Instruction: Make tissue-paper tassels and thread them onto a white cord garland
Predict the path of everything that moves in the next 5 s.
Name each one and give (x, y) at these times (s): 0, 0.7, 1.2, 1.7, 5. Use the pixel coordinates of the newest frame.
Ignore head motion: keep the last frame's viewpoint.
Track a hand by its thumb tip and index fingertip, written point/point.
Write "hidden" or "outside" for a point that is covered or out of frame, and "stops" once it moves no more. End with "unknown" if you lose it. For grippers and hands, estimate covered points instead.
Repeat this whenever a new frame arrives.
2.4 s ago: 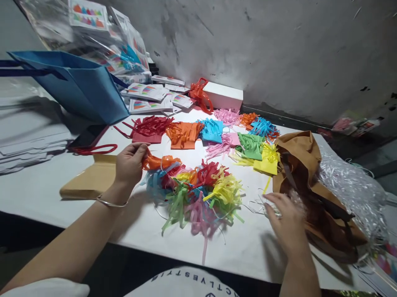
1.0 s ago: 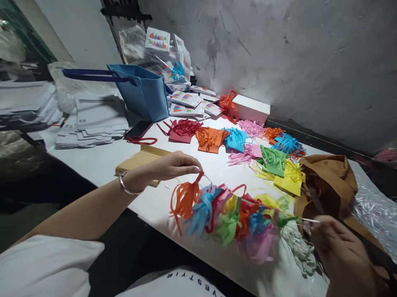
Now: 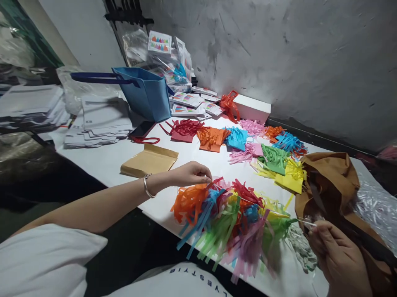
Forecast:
multicolored tassel garland on white cord: (228, 221) (227, 219) (242, 178) (234, 186) (194, 238)
left hand: (211, 181)/(210, 185) (212, 186)/(209, 189) (237, 147)/(230, 150) (231, 235)/(237, 238) (216, 289)/(224, 240)
right hand: (315, 225)/(313, 230) (295, 239)/(290, 236) (284, 174)/(282, 177) (245, 202)/(241, 212) unknown

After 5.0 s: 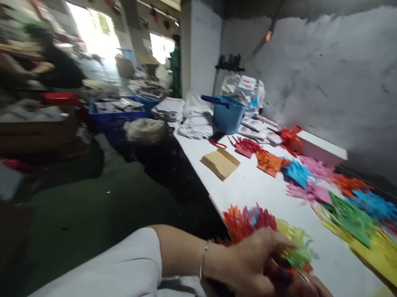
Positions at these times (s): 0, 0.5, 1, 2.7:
multicolored tassel garland on white cord: (264, 235) (265, 259) (268, 290) outside

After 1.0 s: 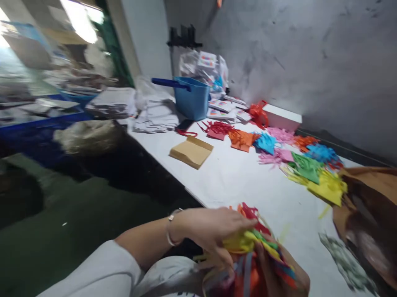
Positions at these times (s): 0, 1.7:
multicolored tassel garland on white cord: (248, 252) (250, 273)
left hand: (239, 280)/(270, 229) (278, 276)/(273, 269)
right hand: (257, 253)/(256, 242) (264, 242)/(267, 234)

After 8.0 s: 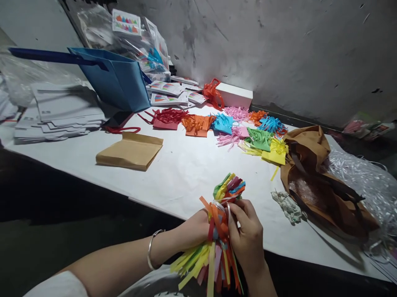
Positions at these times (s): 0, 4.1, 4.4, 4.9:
multicolored tassel garland on white cord: (214, 235) (186, 173) stops
white printed tassel bunting package: hidden (227, 245) (230, 242) (229, 233)
right hand: (233, 212)/(224, 205) (265, 250)/(291, 238) (258, 243)/(285, 242) (268, 221)/(265, 218)

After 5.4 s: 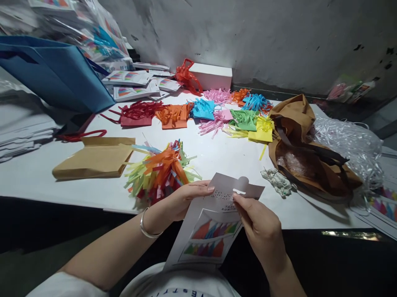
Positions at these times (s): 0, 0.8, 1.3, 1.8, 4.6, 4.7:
white printed tassel bunting package: (212, 223) (221, 221) (211, 193) (166, 251) (216, 238) (219, 243)
left hand: (216, 191)/(227, 192) (212, 183)/(219, 175) (229, 226)/(230, 194) unknown
right hand: (241, 207)/(231, 196) (260, 228)/(259, 232) (206, 274)/(196, 261) (228, 220)/(213, 223) (295, 284)/(295, 275) (258, 279)/(254, 269)

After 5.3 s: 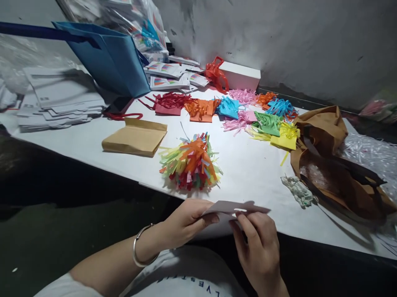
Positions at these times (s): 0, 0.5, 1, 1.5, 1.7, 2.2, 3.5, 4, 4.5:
white printed tassel bunting package: (226, 219) (234, 228) (243, 239) (244, 224) (249, 216) (239, 215) (227, 217) (228, 216) (236, 218)
left hand: (220, 218)/(224, 228) (228, 250)/(230, 205) (234, 253)/(236, 214) (224, 227)/(219, 197) (224, 223)/(224, 202) (224, 206)/(220, 194) (202, 202)/(198, 187) (203, 203)/(200, 189) (207, 208)/(204, 191)
right hand: (238, 226)/(235, 218) (238, 238)/(236, 242) (236, 258)/(227, 258) (238, 237)/(246, 215) (244, 226)/(244, 216) (249, 216)/(251, 209) (258, 222)/(260, 232) (258, 215)/(261, 212) (264, 219)/(269, 230)

